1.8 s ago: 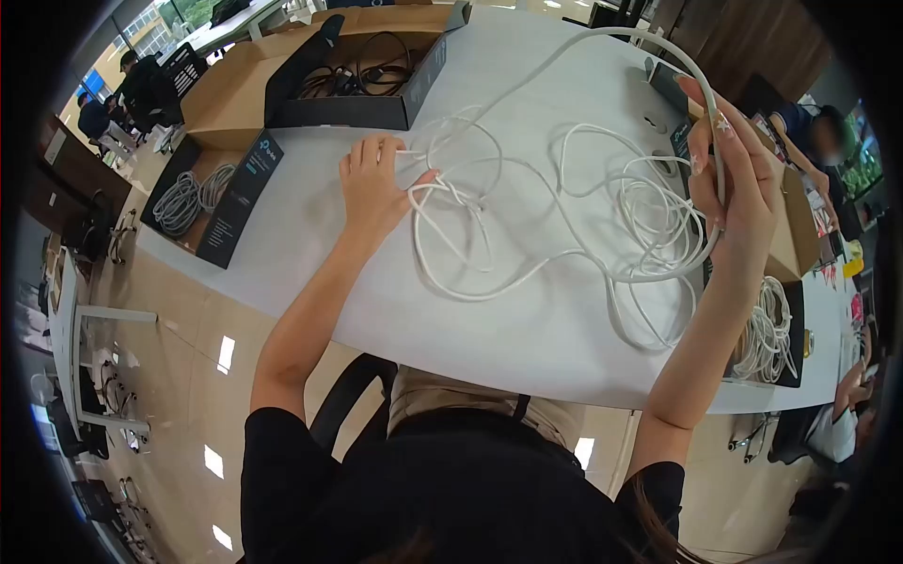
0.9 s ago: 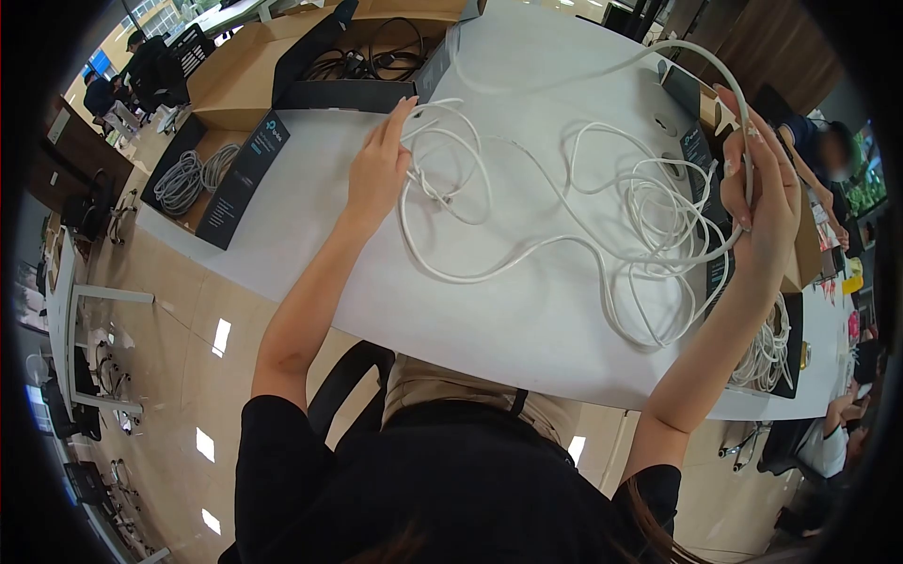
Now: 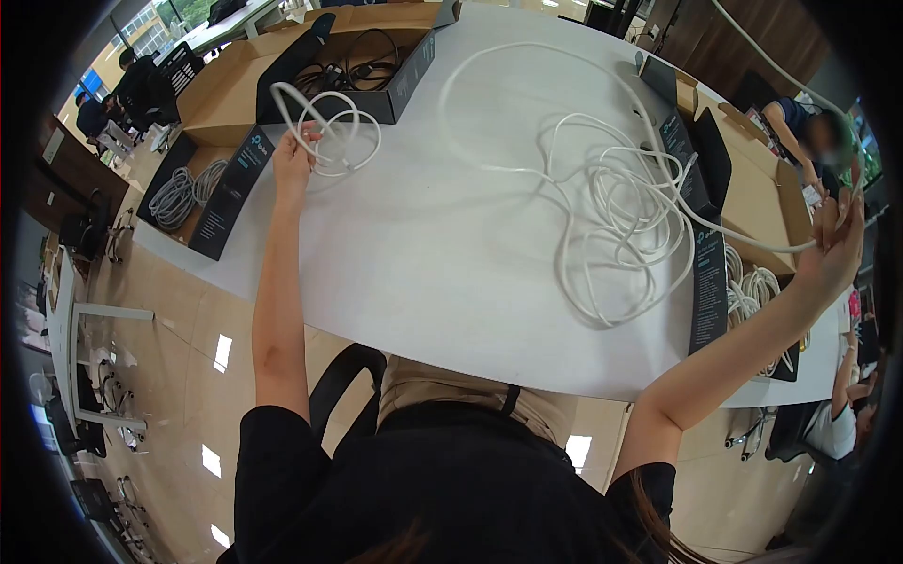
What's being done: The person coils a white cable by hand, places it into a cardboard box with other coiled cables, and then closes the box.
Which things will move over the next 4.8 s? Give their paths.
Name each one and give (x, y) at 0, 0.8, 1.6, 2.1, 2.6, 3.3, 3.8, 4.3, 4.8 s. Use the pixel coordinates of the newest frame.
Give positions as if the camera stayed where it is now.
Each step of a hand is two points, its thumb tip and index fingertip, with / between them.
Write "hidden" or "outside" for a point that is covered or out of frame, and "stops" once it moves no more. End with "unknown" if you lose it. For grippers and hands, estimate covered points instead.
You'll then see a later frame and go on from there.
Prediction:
long white network cable: (635, 211) (671, 204) (706, 197) (622, 77) (615, 78) (533, 106) (419, 144) (658, 198) (644, 167)
short white cable: (330, 130) (311, 139) stops
left hand: (305, 135)/(311, 126) (270, 121)/(282, 81) (562, 28)/outside (570, 30)/(624, 76) (576, 59)/(619, 111) outside/(563, 10) outside/(179, 32) (587, 111)/(555, 144) (591, 109)/(564, 155)
right hand: (856, 202)/(847, 175) (831, 154)/(820, 120) (812, 140)/(792, 112) (606, 123)/(602, 71) (634, 118)/(654, 85) (564, 157)/(559, 116) (597, 185)/(595, 171) (745, 117)/(734, 68) (681, 109)/(648, 81)

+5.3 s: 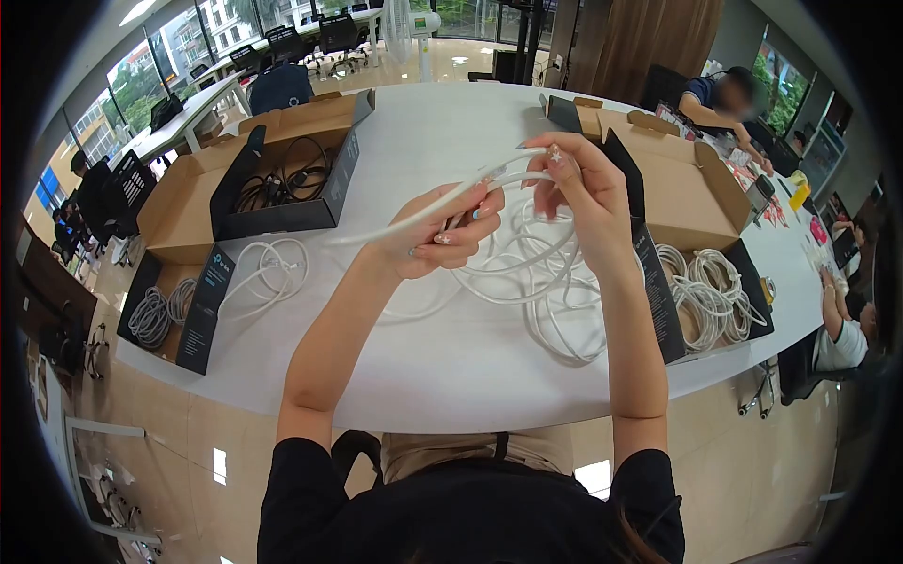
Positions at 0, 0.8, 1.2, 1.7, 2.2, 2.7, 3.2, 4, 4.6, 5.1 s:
long white network cable: (515, 226) (529, 228) (503, 209) (513, 226) (430, 186) (429, 186) (458, 187) (574, 143) (403, 121) (270, 159)
left hand: (480, 180)/(478, 216) (506, 240)/(517, 268) (411, 155)/(473, 204) (468, 173)/(512, 213) (384, 122)/(407, 123) (395, 123)/(415, 128) (448, 147)/(472, 160) (509, 267)/(488, 165) (340, 133)/(380, 144) (254, 120)/(256, 130)
right hand: (555, 154)/(528, 147) (543, 186)/(529, 152) (538, 161)/(530, 126) (566, 156)/(542, 141) (430, 258)/(445, 272) (443, 230)/(465, 213) (454, 219)/(456, 206) (544, 175)/(568, 172) (463, 211)/(475, 170) (446, 236)/(441, 214)

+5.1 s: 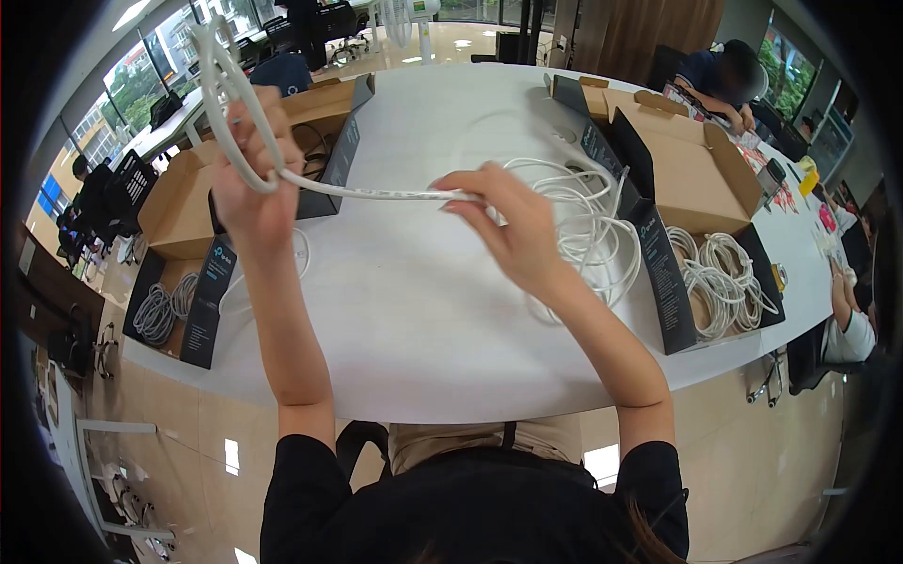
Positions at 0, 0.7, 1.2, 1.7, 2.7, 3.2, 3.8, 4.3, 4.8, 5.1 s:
long white network cable: (254, 148) (403, 225) (210, 238) (227, 187) (517, 282) (485, 271) (364, 226) (318, 203) (322, 227) (378, 240)
left hand: (237, 110)/(239, 120) (423, 110)/(420, 169) (173, 125)/(234, 157) (198, 146)/(200, 139) (528, 246)/(488, 224) (533, 255)/(503, 246) (319, 133)/(416, 127) (263, 130)/(341, 81) (297, 130)/(352, 124) (386, 137)/(425, 158)
right hand: (444, 220)/(438, 197) (456, 318)/(470, 280) (519, 193)/(488, 152) (657, 174)/(624, 151) (797, 177)/(805, 149) (667, 112)/(649, 99) (546, 139)/(530, 116) (476, 198)/(460, 169) (399, 302)/(373, 228) (399, 310)/(383, 278)

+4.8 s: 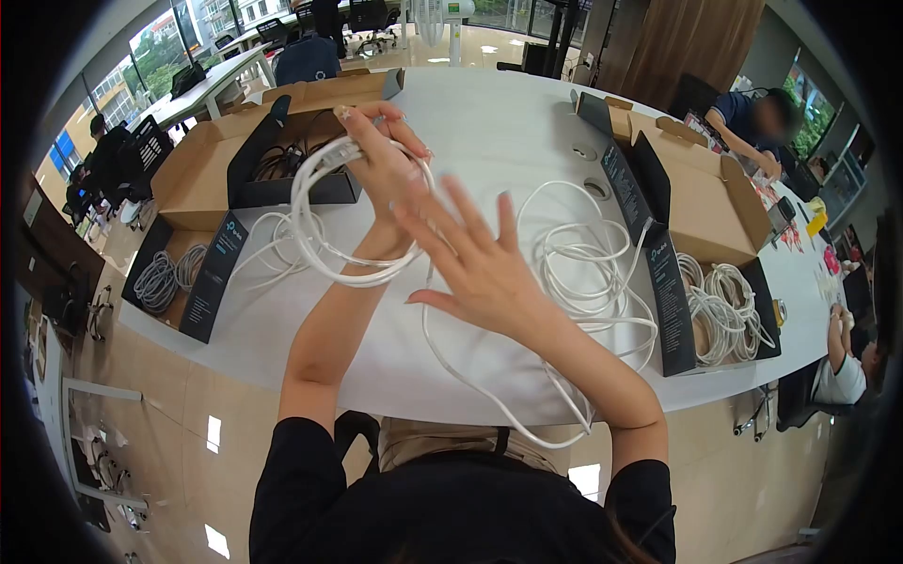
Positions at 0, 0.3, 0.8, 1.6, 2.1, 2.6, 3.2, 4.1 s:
long white network cable: (353, 211) (406, 232) (511, 156) (508, 160) (531, 157) (527, 190) (545, 179) (556, 213)
left hand: (340, 111)/(395, 113) (425, 131)/(460, 158) (507, 157)/(522, 129) (437, 90)/(460, 85) (454, 102)/(485, 134) (503, 148)/(516, 155) (507, 147)/(524, 150) (522, 167)/(533, 215)
right hand: (418, 296)/(405, 219) (419, 303)/(408, 270) (507, 219)/(499, 188) (513, 221)/(598, 152) (568, 165)/(592, 97) (554, 177)/(558, 115) (576, 151)/(579, 157) (576, 188)/(560, 186)

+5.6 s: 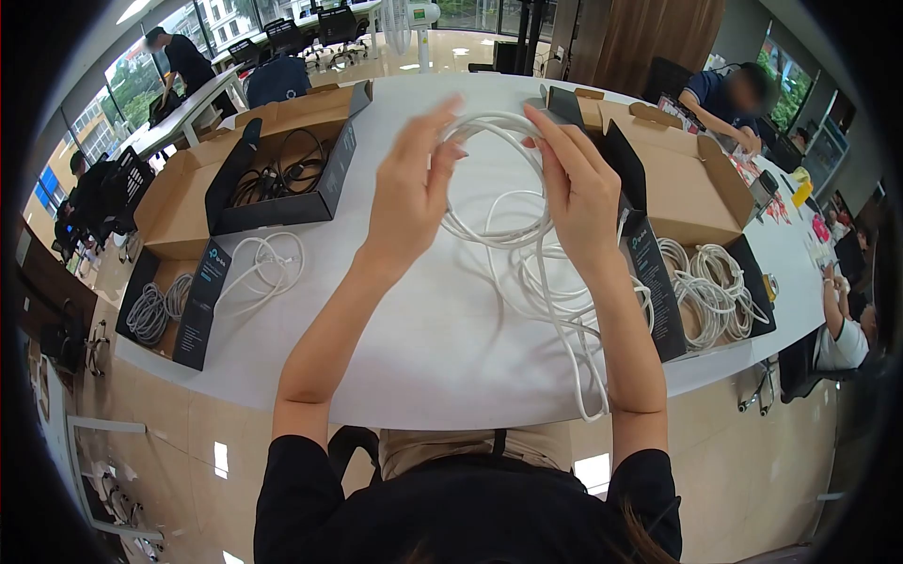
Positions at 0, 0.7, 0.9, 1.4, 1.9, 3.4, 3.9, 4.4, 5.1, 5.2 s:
long white network cable: (497, 180) (507, 191) (499, 209) (516, 203) (504, 199) (479, 143) (516, 170) (508, 179) (507, 186) (508, 186)
left hand: (447, 137)/(453, 100) (452, 144)/(491, 131) (457, 150)/(486, 143) (468, 164)/(496, 117) (458, 136)/(493, 126) (380, 124)/(414, 147) (436, 158)/(430, 205) (415, 124)/(452, 91) (414, 140)/(475, 128) (408, 135)/(487, 133)
right hand: (545, 148)/(532, 111) (562, 142)/(541, 117) (530, 161)/(505, 140) (566, 136)/(540, 120) (558, 133)/(539, 118) (551, 138)/(520, 132) (601, 131)/(573, 143) (584, 128)/(554, 143) (589, 128)/(558, 158) (593, 131)/(562, 162)

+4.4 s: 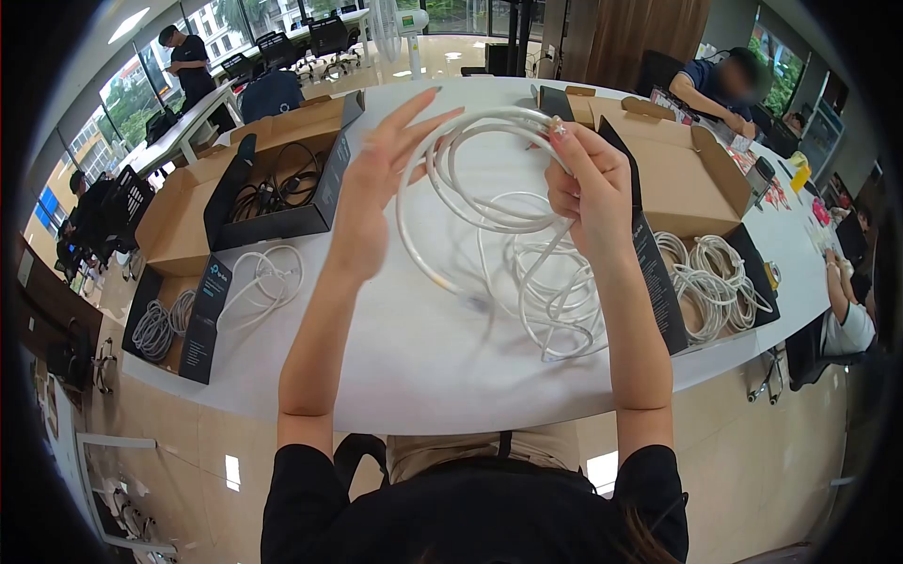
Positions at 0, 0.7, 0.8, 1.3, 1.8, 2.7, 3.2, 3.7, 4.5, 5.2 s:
long white network cable: (491, 183) (489, 191) (490, 191) (500, 176) (475, 211) (446, 154) (435, 157) (410, 144) (465, 185) (459, 189)
left hand: (393, 136)/(429, 100) (393, 152)/(456, 135) (387, 148)/(469, 139) (405, 168)/(456, 134) (453, 176)/(455, 151) (350, 127)/(382, 137) (349, 149)/(379, 156) (322, 138)/(354, 143) (418, 136)/(426, 112) (406, 131)/(437, 126)
right hand: (564, 127)/(536, 144) (569, 127)/(539, 159) (574, 129)/(543, 163) (593, 121)/(560, 144) (524, 154)/(509, 193) (538, 142)/(507, 156) (435, 217)/(498, 130) (455, 200)/(474, 151) (502, 165)/(511, 181) (547, 142)/(538, 140)

